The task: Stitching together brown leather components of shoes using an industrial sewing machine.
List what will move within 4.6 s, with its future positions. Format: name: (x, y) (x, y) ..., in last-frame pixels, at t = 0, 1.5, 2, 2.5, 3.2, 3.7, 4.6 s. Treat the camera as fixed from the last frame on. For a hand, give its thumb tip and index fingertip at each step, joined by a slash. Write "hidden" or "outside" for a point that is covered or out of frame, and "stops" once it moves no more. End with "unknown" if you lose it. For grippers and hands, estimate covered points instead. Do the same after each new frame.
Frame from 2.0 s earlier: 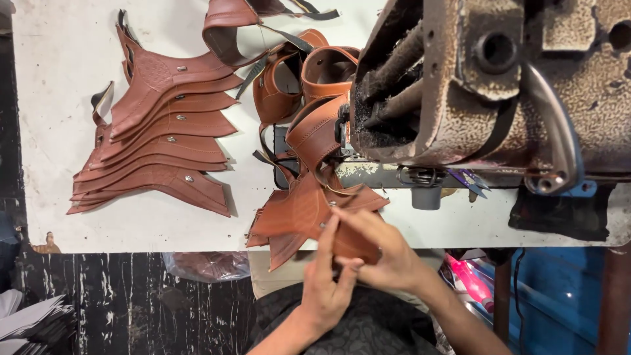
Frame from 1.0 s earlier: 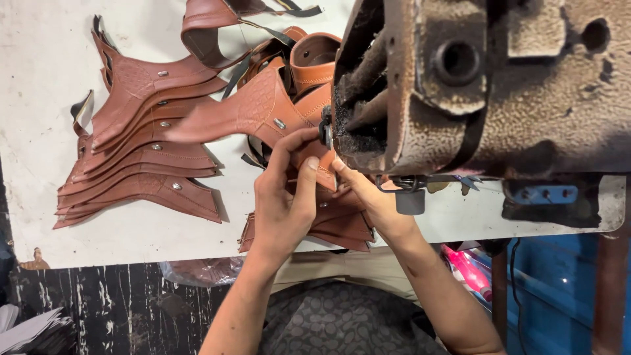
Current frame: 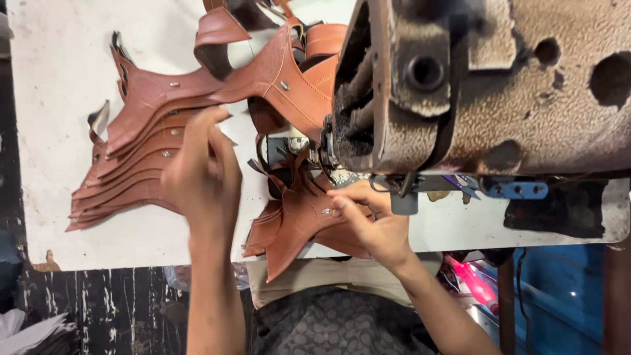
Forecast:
brown leather shoe upper: (278, 79) (307, 173) (316, 129) (306, 134) (306, 134) (306, 134) hidden
brown leather shoe upper: (306, 219) (306, 219) (306, 219) (334, 215) (251, 163) (263, 124) (284, 96)
left hand: (218, 131)/(221, 112) (308, 172)/(314, 164) (313, 125)/(320, 125) (306, 186)/(303, 166) (318, 193)/(308, 164) (316, 159)/(315, 136) (250, 108)/(236, 93)
right hand: (338, 201)/(332, 196) (340, 176)/(331, 170) (341, 174)/(335, 163) (359, 221)/(370, 195) (346, 189)/(340, 191) (343, 177)/(338, 168) (365, 182)/(355, 186)

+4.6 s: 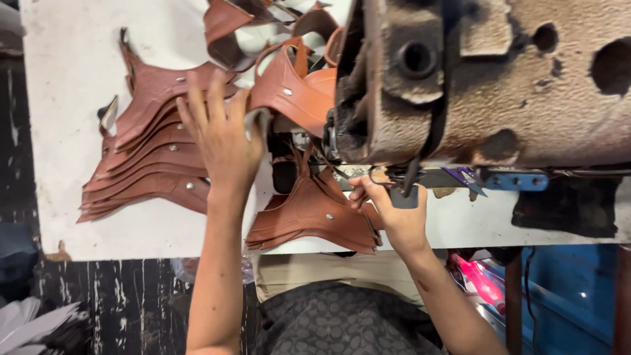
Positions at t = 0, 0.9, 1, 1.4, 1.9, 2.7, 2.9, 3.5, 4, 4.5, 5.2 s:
brown leather shoe upper: (288, 91) (314, 170) (314, 169) (325, 126) (308, 133) (308, 133) (308, 133) (308, 133) (308, 133) hidden hidden
brown leather shoe upper: (311, 212) (311, 212) (311, 212) (311, 212) (336, 211) (307, 218) (309, 226) (261, 180) (262, 134) (269, 96) (301, 96)
left hand: (254, 102)/(240, 88) (318, 159)/(318, 158) (320, 158)/(319, 153) (318, 121)/(323, 124) (311, 124)/(308, 108) (351, 266)/(334, 227) (348, 272)/(331, 237) (315, 195)/(308, 160) (314, 168)/(315, 138) (314, 137)/(322, 117) (243, 108)/(242, 99)
right hand: (367, 179)/(357, 182) (340, 180)/(326, 185) (341, 176)/(334, 173) (348, 170)/(336, 161) (351, 235)/(358, 201) (352, 231)/(357, 198) (354, 233)/(364, 212) (353, 187)/(346, 192) (341, 173)/(339, 171) (343, 163)/(331, 158) (339, 204)/(332, 198)

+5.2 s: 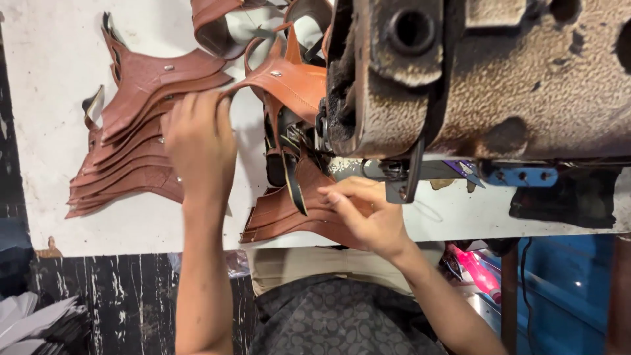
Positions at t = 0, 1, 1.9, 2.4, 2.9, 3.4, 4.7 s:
brown leather shoe upper: (281, 81) (302, 158) (289, 122) (289, 122) (289, 122) (289, 122) hidden
brown leather shoe upper: (306, 202) (306, 202) (328, 204) (262, 208) (237, 127) (238, 115) (263, 61)
left hand: (223, 98)/(221, 87) (303, 154)/(307, 144) (296, 175)/(285, 158) (337, 225)/(329, 209) (306, 169)/(301, 146) (300, 157)/(300, 133) (243, 96)/(215, 49)
right hand: (332, 197)/(325, 191) (333, 163)/(330, 153) (358, 217)/(363, 206) (374, 189)/(348, 191) (327, 190)/(320, 166) (336, 167)/(333, 166) (341, 196)/(335, 192)

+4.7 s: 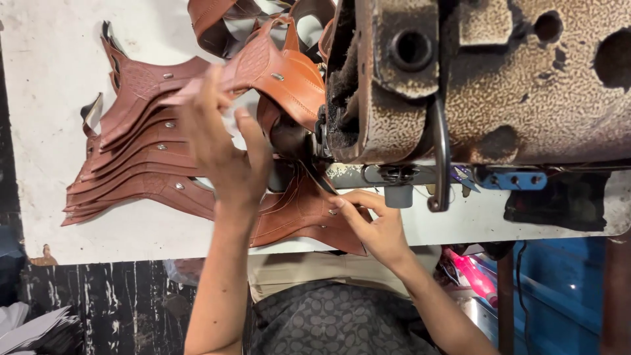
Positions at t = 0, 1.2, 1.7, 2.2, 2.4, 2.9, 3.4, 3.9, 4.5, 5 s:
brown leather shoe upper: (266, 74) (304, 159) (304, 114) (297, 137) (297, 137) (297, 137) hidden hidden hidden hidden
brown leather shoe upper: (306, 209) (306, 209) (306, 209) (329, 218) (291, 264) (238, 125) (243, 119) (268, 89) (281, 80) (282, 154)
left hand: (245, 106)/(219, 61) (302, 150)/(304, 135) (303, 99)/(309, 100) (304, 197)/(299, 187) (368, 296)/(352, 258) (306, 173)/(305, 148) (297, 163)/(295, 144) (311, 127)/(311, 110) (218, 109)/(205, 73) (306, 204)/(299, 185)
right hand: (339, 204)/(333, 200) (332, 173)/(325, 173) (339, 166)/(324, 161) (352, 244)/(361, 220) (364, 275)/(360, 265) (335, 172)/(329, 180) (330, 171)/(330, 171) (340, 162)/(325, 156) (364, 176)/(349, 183) (317, 205)/(314, 192)

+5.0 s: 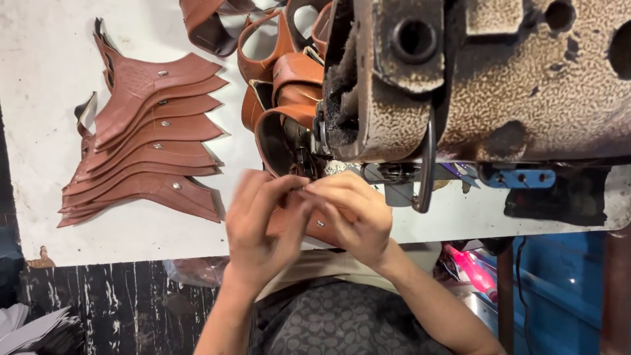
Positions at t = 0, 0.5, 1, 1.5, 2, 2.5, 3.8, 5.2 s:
brown leather shoe upper: (281, 148) (305, 163) (310, 128) (299, 130) (299, 130) (299, 130) hidden hidden
brown leather shoe upper: (315, 225) (315, 225) (315, 225) (327, 214) (304, 217) (260, 210) (247, 54) (274, 131)
left hand: (306, 200)/(299, 180) (303, 159)/(306, 149) (306, 118)/(313, 113) (307, 133)/(293, 115) (314, 246)/(316, 236) (333, 226)/(319, 205) (297, 91)/(306, 79) (299, 195)/(300, 178)
right hand: (318, 201)/(315, 187) (331, 170)/(322, 171) (335, 164)/(323, 159) (344, 233)/(349, 218) (346, 245)/(353, 209) (357, 211)/(343, 216) (337, 161)/(324, 160) (316, 199)/(320, 171)

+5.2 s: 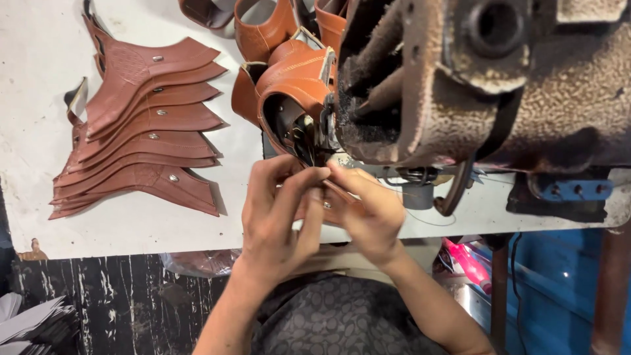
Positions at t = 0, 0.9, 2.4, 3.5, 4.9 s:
brown leather shoe upper: (291, 118) (318, 147) (315, 105) hidden hidden
brown leather shoe upper: (325, 209) (325, 209) (257, 108) (278, 38) (277, 110)
brown leather shoe upper: hidden hidden (354, 207) (354, 207) (334, 183)
left hand: (313, 190)/(315, 171) (314, 132)/(320, 121) (323, 169)/(320, 135) (224, 97)/(214, 47) (354, 209)/(363, 192)
right hand: (326, 192)/(333, 163) (346, 155)/(336, 158) (353, 166)/(351, 160) (406, 177)/(393, 180) (332, 179)/(308, 172)

